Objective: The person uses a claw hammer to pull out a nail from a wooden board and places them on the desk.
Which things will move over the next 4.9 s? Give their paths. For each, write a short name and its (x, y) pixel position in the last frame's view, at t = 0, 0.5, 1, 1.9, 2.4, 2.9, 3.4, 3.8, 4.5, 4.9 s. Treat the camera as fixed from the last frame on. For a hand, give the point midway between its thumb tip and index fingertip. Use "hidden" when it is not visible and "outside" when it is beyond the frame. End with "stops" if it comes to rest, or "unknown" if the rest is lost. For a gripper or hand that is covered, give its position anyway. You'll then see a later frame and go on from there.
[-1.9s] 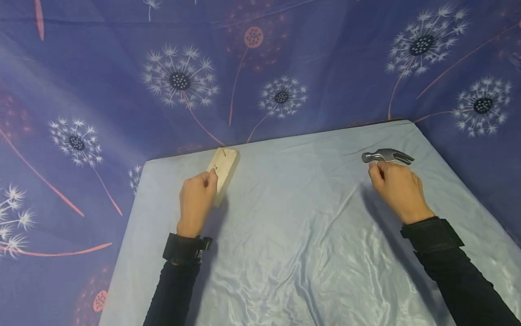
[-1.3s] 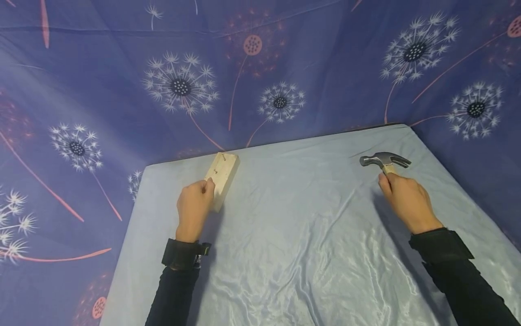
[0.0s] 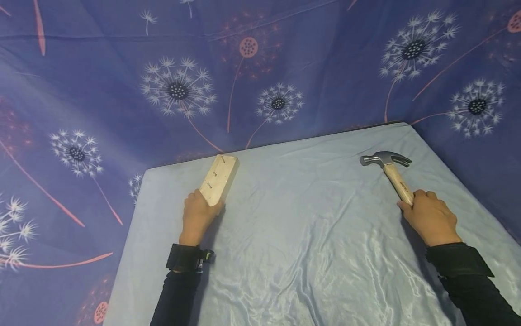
claw hammer with wooden handle: (403, 189) (406, 189) (409, 192) (399, 199) (391, 206) (385, 211) (375, 212) (365, 220) (352, 224) (349, 224)
wooden board: (217, 181) (220, 182) (223, 180) (263, 187) (288, 194) (295, 201) stops
small metal nail: (223, 159) (224, 160) (226, 157) (269, 164) (295, 170) (305, 177) stops
small metal nail: (216, 174) (217, 174) (220, 171) (260, 178) (284, 185) (293, 192) (294, 193) hidden hidden hidden
small metal nail: (210, 186) (213, 186) (216, 184) (253, 189) (277, 196) (285, 203) (286, 205) hidden hidden hidden
left hand: (211, 200) (215, 201) (218, 199) (256, 205) (278, 212) (286, 220) (285, 216) (287, 200) (289, 202) (292, 213)
right hand: (413, 206) (415, 197) (414, 198) (404, 202) (393, 208) (386, 212) (380, 214) (365, 223) (354, 229) (351, 231)

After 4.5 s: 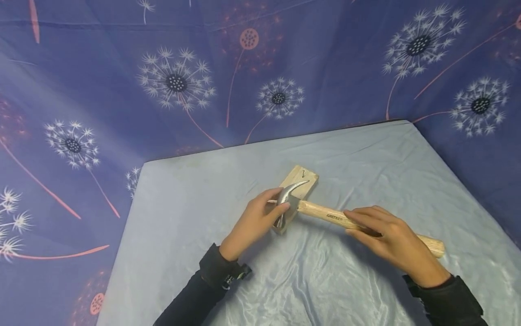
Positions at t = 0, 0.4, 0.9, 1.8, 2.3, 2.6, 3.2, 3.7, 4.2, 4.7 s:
claw hammer with wooden handle: (352, 223) (350, 223) (349, 226) (356, 195) (375, 208) (376, 203) (376, 199) (379, 189) (353, 164) (335, 147)
left hand: (288, 199) (291, 210) (292, 233) (298, 213) (309, 224) (315, 228) (315, 230) (296, 219) (284, 212) (283, 213)
right hand: (353, 228) (350, 230) (351, 233) (367, 221) (370, 216) (368, 210) (364, 205) (365, 198) (342, 183) (330, 162)

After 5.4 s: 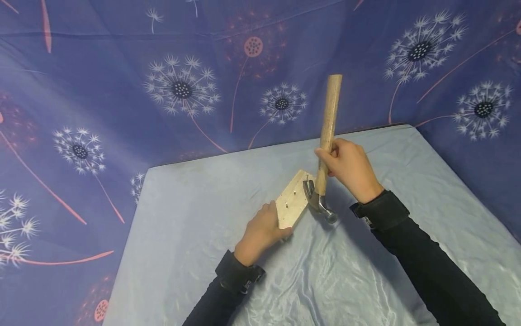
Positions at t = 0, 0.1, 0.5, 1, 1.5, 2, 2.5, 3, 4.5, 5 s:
claw hammer with wooden handle: (326, 145) (324, 144) (314, 142) (307, 134) (319, 136) (321, 140) (327, 142) (340, 145) (366, 139) (354, 143)
small metal nail: (307, 178) (307, 178) (307, 178) (307, 178) (307, 178) (308, 178) (309, 177) (311, 178) (299, 183) (286, 193)
left hand: (285, 220) (285, 220) (285, 219) (285, 219) (284, 220) (285, 221) (285, 221) (283, 219) (284, 214) (292, 194)
right hand: (323, 152) (322, 152) (313, 150) (308, 143) (317, 148) (320, 153) (324, 155) (330, 155) (351, 149) (338, 157)

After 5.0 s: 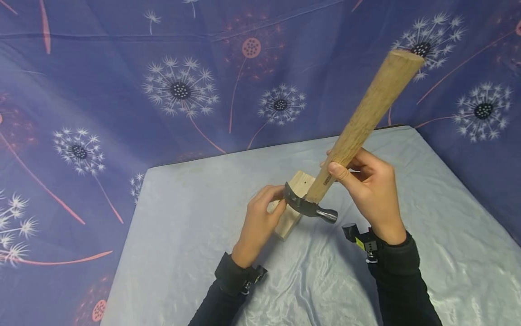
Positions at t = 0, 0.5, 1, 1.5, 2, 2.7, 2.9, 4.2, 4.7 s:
claw hammer with wooden handle: (350, 145) (346, 147) (340, 150) (338, 152) (337, 153) (321, 158) (320, 160) (271, 157) (276, 158)
small metal nail: (283, 195) (281, 198) (277, 190) (258, 189) (244, 200) (250, 207) hidden hidden hidden
left hand: (290, 195) (287, 198) (277, 193) (260, 190) (244, 201) (250, 205) (261, 202) (285, 219) (280, 217)
right hand: (334, 158) (331, 163) (328, 166) (329, 166) (329, 164) (319, 167) (318, 168) (272, 166) (278, 164)

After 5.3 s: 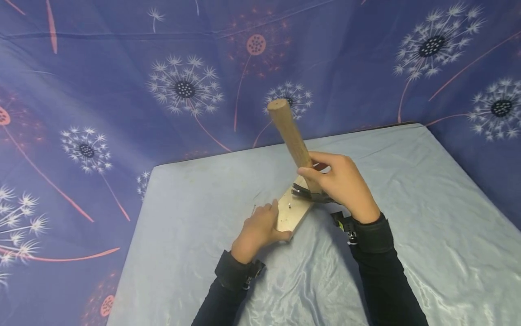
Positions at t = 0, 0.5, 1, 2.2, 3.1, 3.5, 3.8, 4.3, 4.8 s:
claw hammer with wooden handle: (300, 156) (323, 154) (331, 151) (328, 157) (325, 163) (327, 164) (328, 165) (328, 169) (317, 173)
small metal nail: (297, 192) (299, 190) (300, 189) (282, 200) (283, 199) (263, 194) (253, 200) (248, 209) (247, 209)
left hand: (285, 218) (285, 219) (285, 218) (288, 202) (283, 201) (265, 196) (255, 204) (247, 212) (263, 201)
right hand: (301, 165) (319, 167) (326, 164) (322, 173) (320, 182) (324, 181) (324, 183) (326, 186) (317, 188)

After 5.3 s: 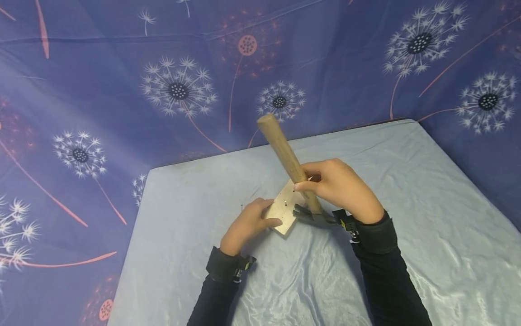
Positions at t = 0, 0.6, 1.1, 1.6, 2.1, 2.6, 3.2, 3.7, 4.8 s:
claw hammer with wooden handle: (294, 170) (268, 166) (270, 160) (278, 159) (280, 161) (283, 164) (293, 164) (328, 156) (340, 156)
small metal nail: (286, 204) (286, 204) (286, 204) (286, 204) (286, 202) (286, 202) (288, 202) (288, 193) (286, 195)
left hand: (282, 215) (282, 215) (281, 213) (281, 216) (282, 218) (282, 216) (281, 215) (283, 220) (290, 197)
right hand: (296, 184) (267, 172) (271, 164) (279, 168) (282, 173) (284, 179) (294, 180) (319, 170) (327, 169)

